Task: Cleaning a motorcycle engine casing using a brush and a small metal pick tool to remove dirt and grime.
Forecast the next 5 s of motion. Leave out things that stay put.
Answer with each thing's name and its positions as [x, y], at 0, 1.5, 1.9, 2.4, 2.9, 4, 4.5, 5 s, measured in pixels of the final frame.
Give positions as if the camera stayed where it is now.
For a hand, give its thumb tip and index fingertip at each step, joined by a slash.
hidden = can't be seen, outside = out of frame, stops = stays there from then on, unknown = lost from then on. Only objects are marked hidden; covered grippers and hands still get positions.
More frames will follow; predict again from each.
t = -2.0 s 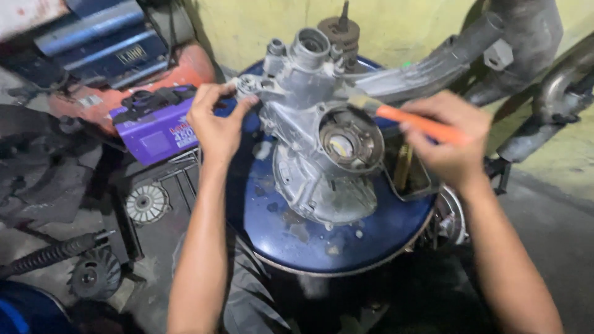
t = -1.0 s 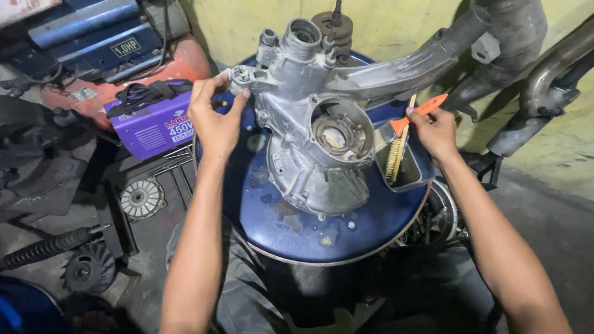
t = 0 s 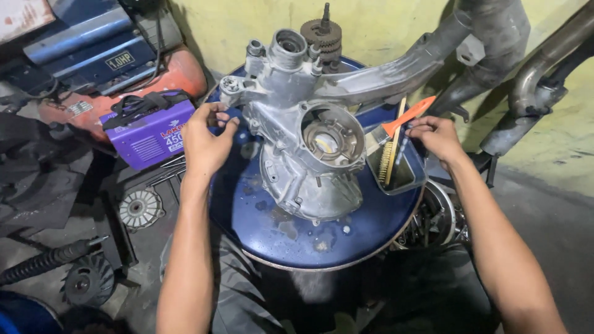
small black scrubbing brush: [402, 151] [434, 125] [434, 141] [446, 139] [443, 117] [326, 120] [308, 117] [303, 113]
left hand: [234, 121]/[224, 109] [238, 124]/[232, 116] [244, 126]/[237, 116] [235, 115]/[217, 100] [236, 110]/[216, 94] stops
right hand: [409, 133]/[410, 122] [460, 104]/[449, 102] [452, 116]/[440, 113] [474, 114]/[461, 117] [479, 94]/[473, 101] [343, 129]/[341, 120] [319, 125]/[310, 117] [323, 121]/[307, 116]

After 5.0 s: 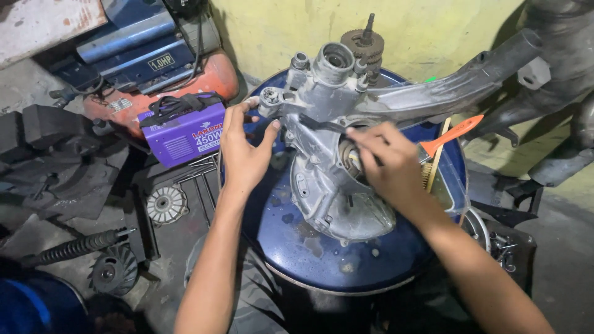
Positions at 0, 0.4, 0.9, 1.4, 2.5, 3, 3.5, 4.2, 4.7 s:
small black scrubbing brush: [345, 131] [350, 136] [301, 114] [313, 103] [302, 114] [295, 103] [311, 104] [303, 100] [308, 104]
left hand: [275, 124]/[255, 104] [274, 115]/[258, 99] [268, 107]/[261, 99] [264, 105]/[258, 97] stops
right hand: [365, 141]/[349, 135] [355, 138]/[352, 133] [309, 124]/[300, 119] [311, 104]/[299, 99] [303, 121]/[298, 116] [298, 114]/[288, 108] [311, 103]/[304, 101] [303, 106]/[294, 105] [311, 109]/[304, 108]

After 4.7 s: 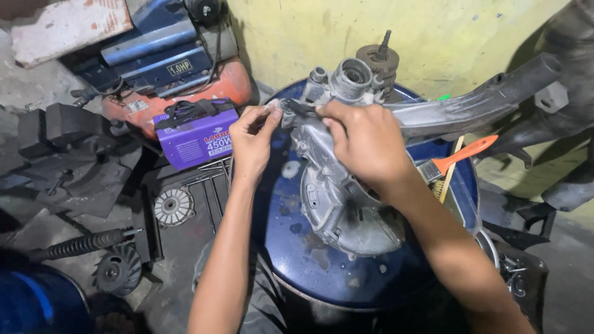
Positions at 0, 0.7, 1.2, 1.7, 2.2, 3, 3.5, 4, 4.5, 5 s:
small black scrubbing brush: [325, 115] [328, 113] [335, 113] [343, 115] [337, 123] [340, 113] [342, 122] [337, 123] [342, 125] [331, 126]
left hand: [279, 111]/[277, 108] [280, 111]/[276, 108] [280, 110]/[277, 107] [280, 110]/[277, 106] [280, 110]/[277, 106] [280, 111]/[277, 107] [279, 111]/[276, 106] [280, 112]/[277, 106] [280, 111]/[276, 104] [292, 117]/[278, 99]
right hand: [328, 120]/[320, 119] [327, 120]/[319, 118] [334, 121]/[324, 117] [345, 119]/[339, 118] [338, 140]/[331, 132] [349, 122]/[339, 118] [350, 124]/[345, 126] [338, 117]/[333, 116] [345, 137]/[341, 130] [332, 125]/[331, 123]

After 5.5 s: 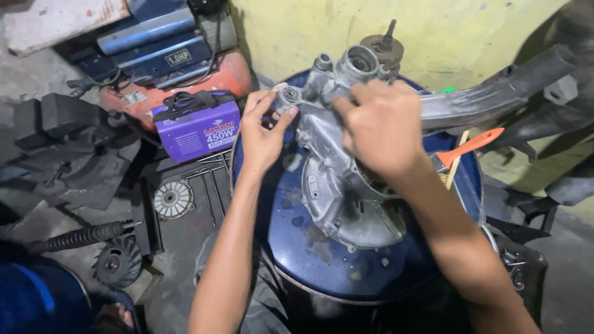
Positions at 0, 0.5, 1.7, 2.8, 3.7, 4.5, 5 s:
small black scrubbing brush: [345, 109] [351, 98] [321, 104] [329, 106] [320, 123] [323, 119] [319, 122]
left hand: [294, 108]/[280, 92] [293, 108]/[281, 90] [285, 106]/[279, 96] [280, 105]/[279, 98] [282, 109]/[277, 99] [277, 108]/[278, 102] [277, 107]/[277, 102]
right hand: [346, 120]/[342, 108] [356, 113]/[349, 102] [326, 107]/[316, 101] [331, 112]/[319, 104] [328, 125]/[319, 124] [320, 120]/[324, 124] [317, 124]/[319, 128]

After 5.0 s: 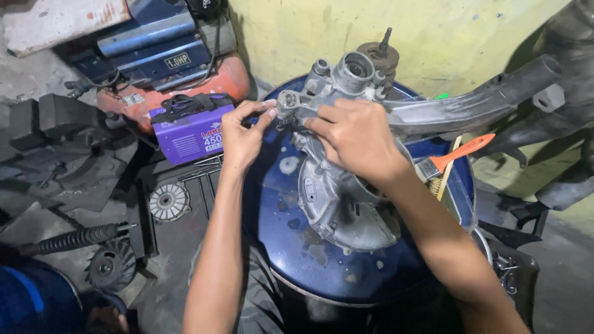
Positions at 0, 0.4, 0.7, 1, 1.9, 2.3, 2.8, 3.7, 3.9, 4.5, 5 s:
small black scrubbing brush: [316, 125] [321, 130] [317, 118] [309, 120] [288, 141] [287, 142] [294, 143] [285, 133] [282, 130] [279, 130] [263, 143]
left hand: [275, 111]/[275, 105] [274, 110]/[275, 105] [273, 106]/[275, 104] [267, 103]/[275, 103] [253, 96]/[270, 103] [255, 87]/[271, 98] [258, 100]/[275, 101] [261, 106]/[270, 101] [260, 105]/[269, 105] [247, 106]/[261, 105] [265, 106]/[272, 107]
right hand: [314, 128]/[317, 131] [312, 128]/[318, 132] [314, 118]/[315, 121] [310, 125]/[308, 127] [289, 154]/[282, 130] [291, 155]/[284, 130] [296, 162]/[286, 141] [286, 153]/[278, 131] [281, 149]/[277, 126] [280, 147]/[275, 125] [266, 149]/[256, 143]

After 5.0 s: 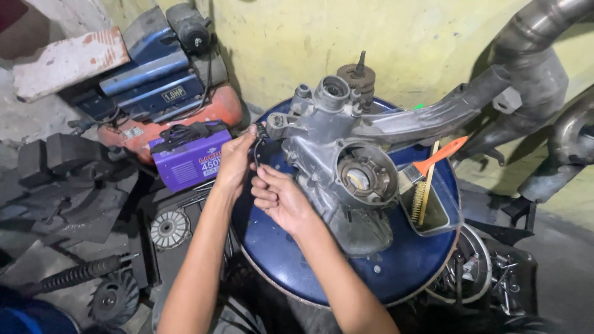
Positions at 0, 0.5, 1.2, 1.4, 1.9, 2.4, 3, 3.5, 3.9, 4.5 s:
small black scrubbing brush: [257, 162] [259, 158] [262, 165] [263, 164] [269, 159] [283, 161] [310, 155] [296, 159] stops
right hand: [260, 168]/[251, 163] [259, 158]/[254, 163] [262, 162]/[259, 170] [263, 159]/[259, 168] [268, 155]/[264, 164] [283, 156]/[279, 166] [319, 163]/[304, 151] [312, 169]/[289, 153] [309, 165]/[291, 155] [310, 165]/[290, 156]

